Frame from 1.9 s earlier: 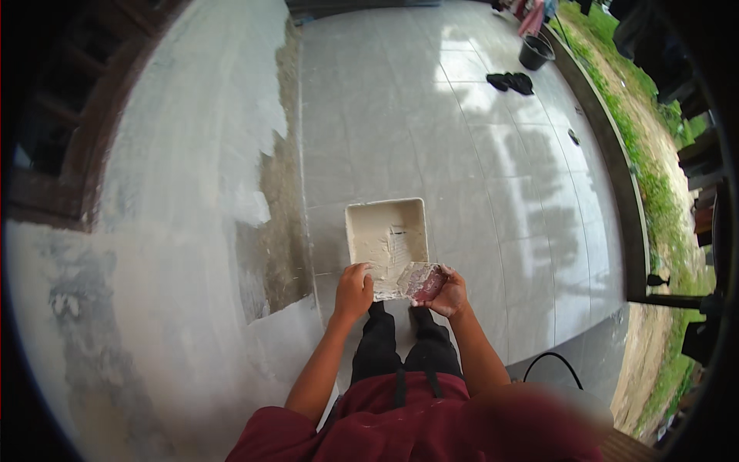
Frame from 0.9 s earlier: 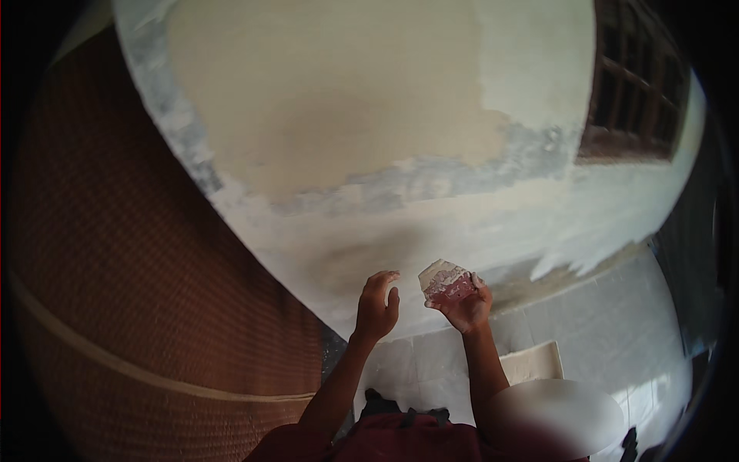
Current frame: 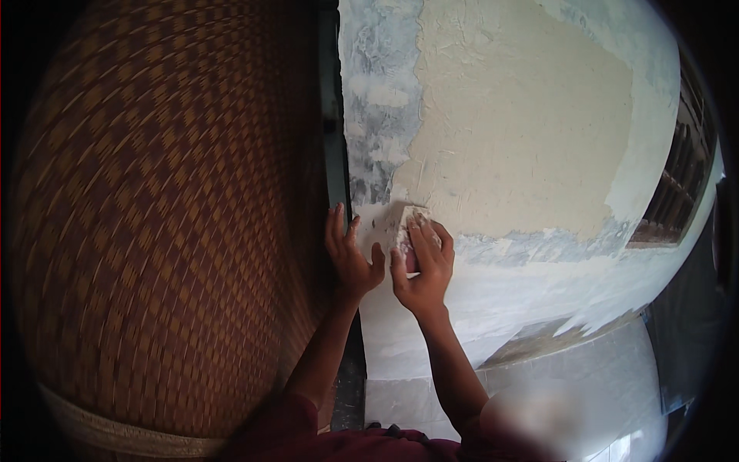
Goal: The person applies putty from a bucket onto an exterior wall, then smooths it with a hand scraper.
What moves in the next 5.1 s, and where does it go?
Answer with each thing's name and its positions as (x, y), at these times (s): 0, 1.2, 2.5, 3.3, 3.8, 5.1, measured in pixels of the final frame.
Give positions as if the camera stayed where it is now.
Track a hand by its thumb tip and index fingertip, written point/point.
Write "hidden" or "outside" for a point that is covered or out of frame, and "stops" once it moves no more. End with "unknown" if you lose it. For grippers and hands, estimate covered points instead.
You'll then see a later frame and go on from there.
red putty-covered hand scraper: (411, 237) (410, 220) (404, 250) (409, 258) (429, 290) (542, 444)
left hand: (374, 243)/(356, 218) (361, 233)/(341, 216) (350, 233)/(335, 210) (350, 233)/(338, 209) (352, 232)/(334, 208) (531, 426)/(540, 415)
right hand: (394, 250)/(410, 223) (385, 238)/(397, 216) (383, 264)/(390, 244) (390, 275)/(394, 257) (408, 306)/(417, 289) (533, 439)/(544, 437)

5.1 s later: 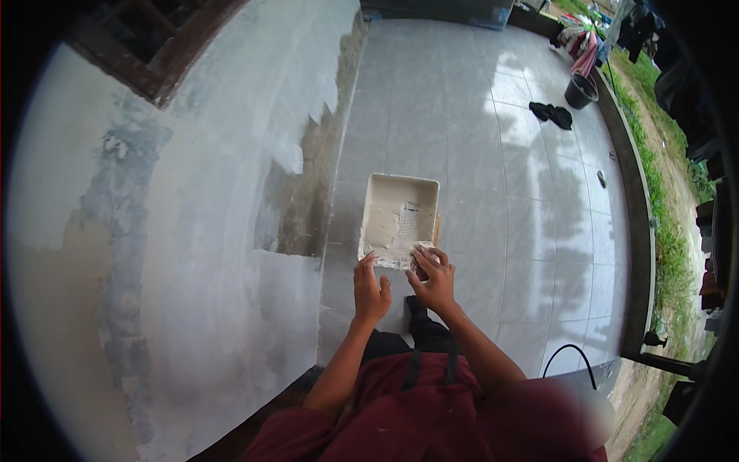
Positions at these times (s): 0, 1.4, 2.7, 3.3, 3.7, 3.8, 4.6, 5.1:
red putty-covered hand scraper: (424, 259) (415, 230) (384, 222) (209, 361) (175, 441) (169, 448) (158, 451) (156, 444)
left hand: (385, 275)/(375, 257) (373, 223)/(376, 211) (322, 229)/(322, 221) (213, 387)/(208, 376) outside/(185, 457) outside outside outside
right hand: (407, 274)/(413, 253) (402, 228)/(415, 223) (403, 196)/(375, 204) (212, 343)/(198, 350) (178, 439)/(168, 436) (181, 452)/(165, 446) (173, 457)/(154, 456) (171, 452)/(152, 451)

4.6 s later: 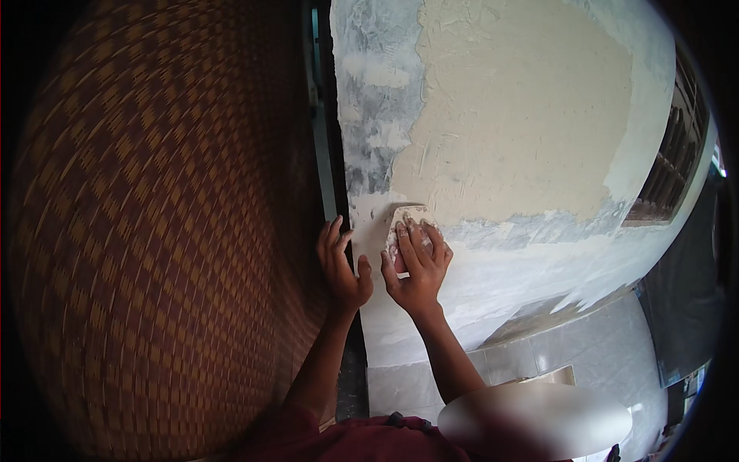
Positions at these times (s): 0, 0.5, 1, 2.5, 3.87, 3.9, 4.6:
left hand: (363, 255)/(350, 233) (353, 259)/(340, 237) (349, 265)/(334, 243) (352, 275)/(340, 251) (348, 279)/(333, 255) stops
right hand: (388, 254)/(400, 225) (379, 247)/(391, 221) (380, 250)/(390, 225) (379, 254)/(386, 233) (389, 261)/(399, 240) (389, 259)/(399, 239) (394, 271)/(400, 252)

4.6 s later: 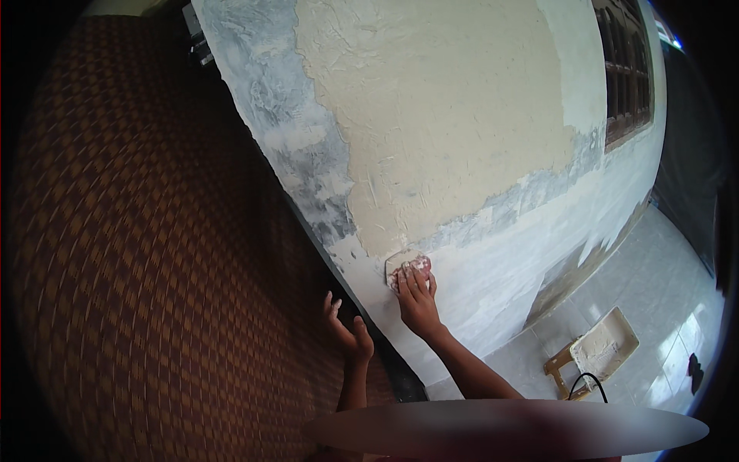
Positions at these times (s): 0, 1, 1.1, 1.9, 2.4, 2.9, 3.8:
red putty-covered hand scraper: (406, 270) (404, 266) (409, 274) (442, 301) (561, 287) (640, 320) (594, 377)
left hand: (359, 316)/(338, 302) (365, 321)/(346, 305) (363, 321)/(343, 306) (412, 319)/(406, 308) (543, 295)/(541, 300) (619, 319)/(617, 322) (581, 353)/(588, 344)
right hand: (402, 294)/(400, 275) (398, 293)/(396, 274) (400, 301)/(399, 282) (433, 330)/(435, 313) (545, 316)/(552, 300) (624, 326)/(637, 309) (591, 371)/(595, 369)

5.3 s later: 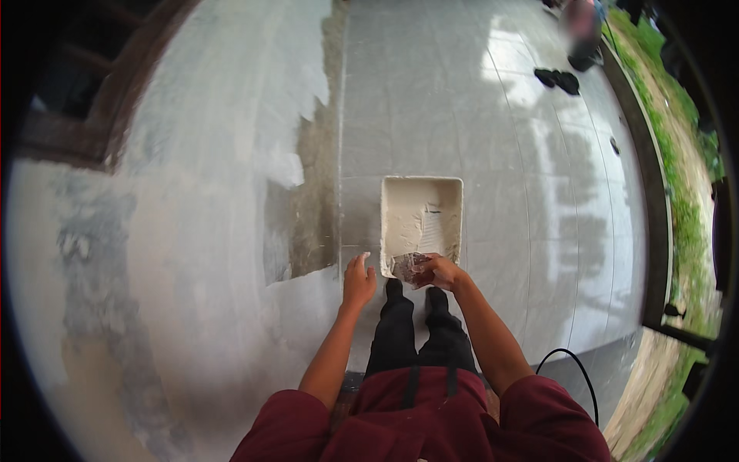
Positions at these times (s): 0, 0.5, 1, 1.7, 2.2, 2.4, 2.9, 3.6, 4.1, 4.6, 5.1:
red putty-covered hand scraper: (411, 268) (288, 328) (198, 450) outside outside outside outside outside outside (200, 450) (202, 440)
left hand: (369, 267)/(365, 254) (263, 362)/(259, 345) outside outside outside stops
right hand: (413, 269)/(405, 265) (294, 328)/(276, 321) (205, 455)/(198, 450) outside outside outside outside outside outside (215, 451)/(197, 458) (214, 440)/(196, 447)

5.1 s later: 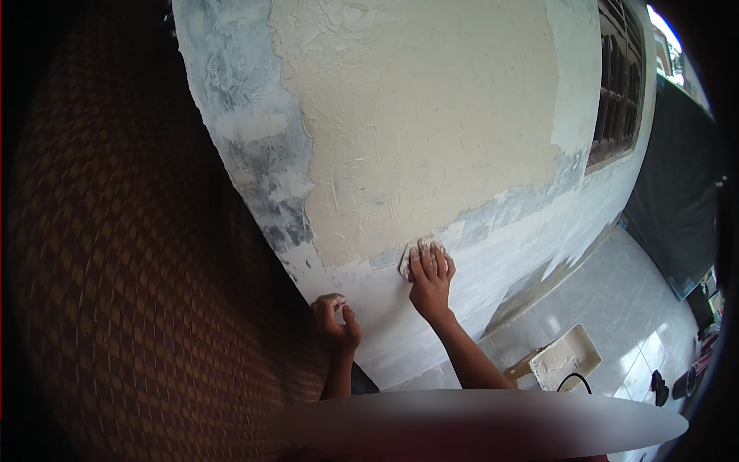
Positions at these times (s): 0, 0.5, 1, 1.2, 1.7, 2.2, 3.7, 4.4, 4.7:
red putty-covered hand scraper: (421, 259) (426, 263) (427, 282) (470, 283) (547, 306) (588, 363) (567, 371) (554, 391) (575, 361)
left hand: (346, 308)/(342, 303) (346, 309)/(340, 304) (355, 312)/(350, 304) (389, 314)/(387, 305) (504, 311)/(505, 307) (570, 339)/(570, 332) (549, 357)/(555, 348) (547, 351)/(550, 341) (552, 330)/(550, 320)
right hand: (413, 273)/(411, 252) (416, 277)/(417, 255) (420, 302)/(424, 275) (461, 299)/(475, 269) (546, 311)/(545, 301) (600, 361)/(590, 354) (561, 367)/(566, 369) (564, 385)/(553, 386) (590, 356)/(575, 351)

